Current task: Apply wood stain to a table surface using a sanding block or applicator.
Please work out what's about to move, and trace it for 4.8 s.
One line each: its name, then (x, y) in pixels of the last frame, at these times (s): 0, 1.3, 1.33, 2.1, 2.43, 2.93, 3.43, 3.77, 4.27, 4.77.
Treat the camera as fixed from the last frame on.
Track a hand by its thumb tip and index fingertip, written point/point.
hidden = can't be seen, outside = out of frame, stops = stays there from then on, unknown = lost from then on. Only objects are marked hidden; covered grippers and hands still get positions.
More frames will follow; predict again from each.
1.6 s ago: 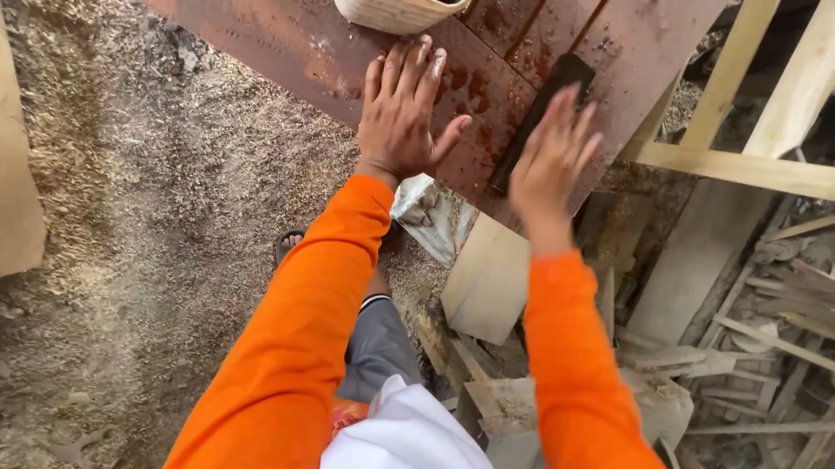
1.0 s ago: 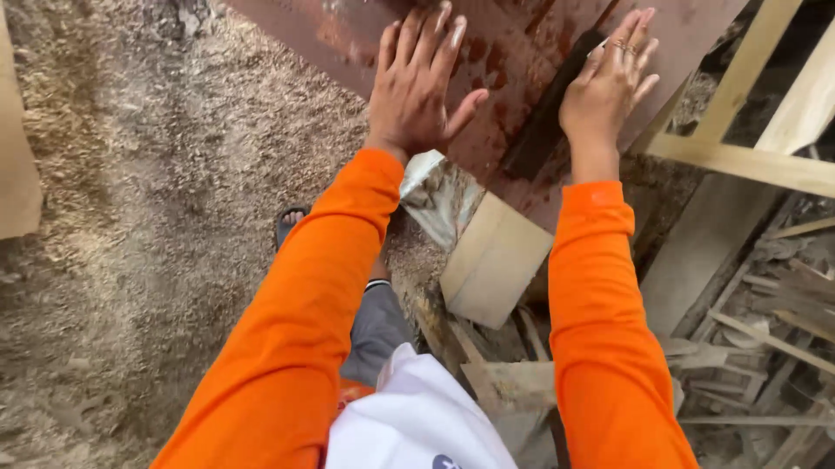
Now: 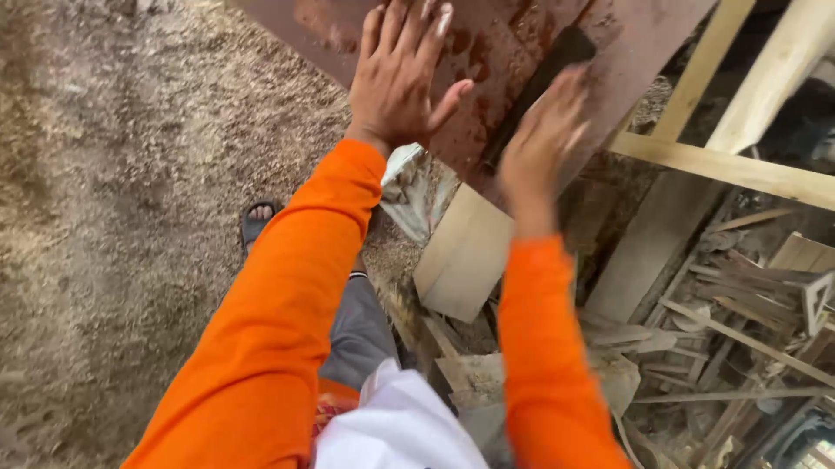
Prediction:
left hand: (467, 77)/outside (463, 61)/outside (462, 60)/outside (472, 64)/outside (467, 78)/outside (460, 80)/outside (456, 83)/outside (453, 80)/outside unknown
right hand: (538, 102)/(569, 65) (533, 99)/(555, 56) (514, 128)/(534, 84) (584, 47)/(614, 1) (533, 116)/(555, 71) (546, 104)/(572, 58) (547, 88)/(577, 42) (498, 156)/(516, 114) (491, 141)/(507, 102) (513, 79)/(536, 38)

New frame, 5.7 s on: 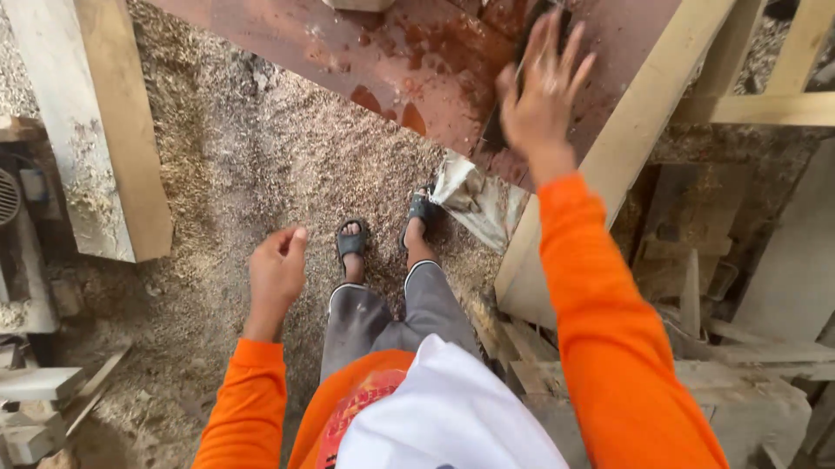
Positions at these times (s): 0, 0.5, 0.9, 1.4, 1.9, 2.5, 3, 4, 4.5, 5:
slotted metal planer blade: (524, 65) (484, 194) (475, 226) (471, 230) (461, 230) (480, 256) (503, 272) (559, 93) (566, 69) (591, 30)
left hand: (302, 230)/(299, 229) (469, 201)/(468, 182) (449, 210)/(456, 206) (471, 222)/(467, 218) (453, 231)/(454, 229) (474, 241)/(473, 227) (499, 273)/(491, 232) (432, 154)/(422, 148) unknown
right hand: (509, 63)/(540, 17) (527, 188)/(495, 179) (498, 218)/(490, 228) (485, 248)/(484, 251) (479, 243)/(481, 251) (495, 271)/(511, 276) (520, 282)/(533, 288) (562, 90)/(565, 71) (574, 43)/(579, 50) outside/(606, 17)

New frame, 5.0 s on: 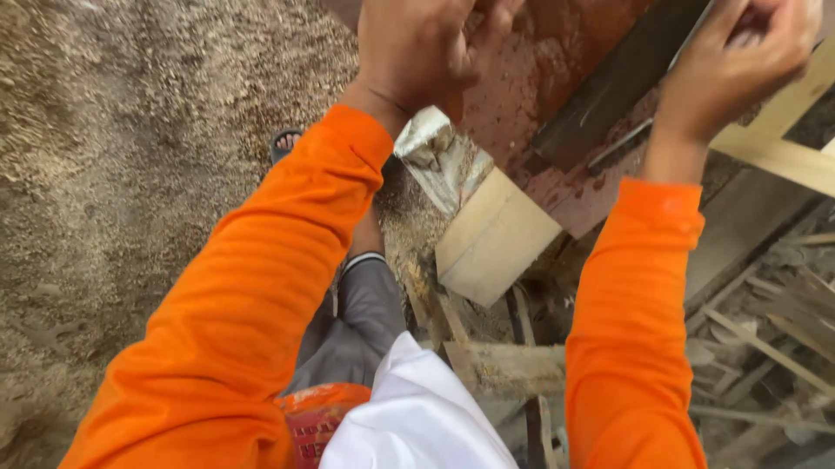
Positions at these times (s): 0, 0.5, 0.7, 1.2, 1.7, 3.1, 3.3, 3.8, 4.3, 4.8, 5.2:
slotted metal planer blade: (691, 35) (655, 30) (610, 83) (683, 14) (589, 112) (672, 33) (569, 122) (607, 100) hidden hidden hidden
right hand: outside/(718, 25) (655, 29)/(651, 56) (635, 38)/(634, 70) (683, 10)/(680, 46) (598, 91)/(598, 113) (684, 17)/(676, 55) (599, 90)/(597, 115) (609, 119)/(611, 115) (599, 122)/(641, 73) (547, 163)/(594, 109) (541, 151)/(590, 99)

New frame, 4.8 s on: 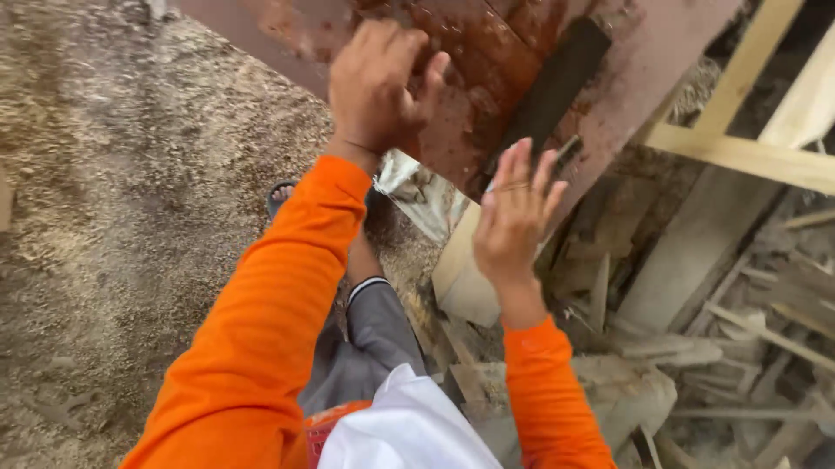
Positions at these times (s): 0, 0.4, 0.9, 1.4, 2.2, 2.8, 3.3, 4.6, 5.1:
left hand: (436, 52)/(419, 43) (432, 53)/(413, 43) (435, 50)/(417, 39) (429, 69)/(414, 58) (428, 70)/(407, 65) (427, 59)/(407, 57) (428, 64)/(403, 67) (422, 65)/(402, 62) (422, 68)/(404, 63)
right hand: (502, 169)/(527, 122) (495, 161)/(523, 116) (527, 121)/(552, 78) (557, 79)/(591, 36) (527, 47)/outside (543, 96)/(575, 59) (518, 120)/(552, 74) (529, 101)/(562, 55) (510, 125)/(546, 81)

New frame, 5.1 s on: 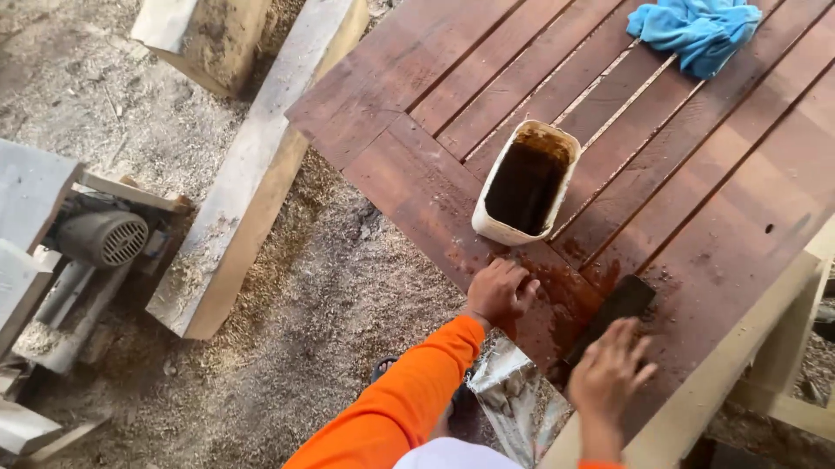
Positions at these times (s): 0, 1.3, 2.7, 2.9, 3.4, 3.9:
left hand: (534, 284)/(523, 280) (547, 293)/(537, 288) (549, 306)/(540, 300) stops
right hand: (601, 332)/(629, 307) (637, 333)/(663, 311) (623, 354)/(650, 328) (620, 365)/(645, 339) (633, 349)/(659, 324) (658, 324)/(680, 302)

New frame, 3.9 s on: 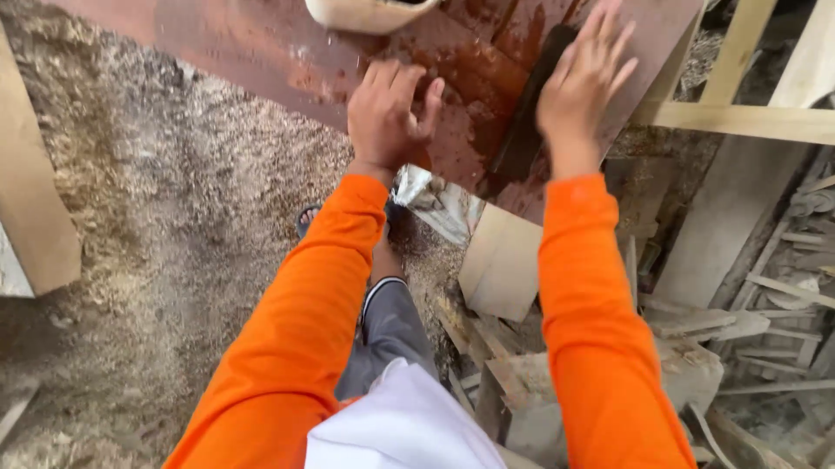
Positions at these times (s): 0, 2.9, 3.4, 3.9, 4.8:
slotted metal planer blade: hidden (508, 120) (541, 30) (522, 74) hidden
left hand: (439, 77)/(423, 70) (401, 68)/(384, 65) unknown
right hand: (567, 54)/(595, 11) (511, 98)/(522, 110) outside/(567, 13) (518, 66)/(530, 82) (517, 70)/(530, 87)

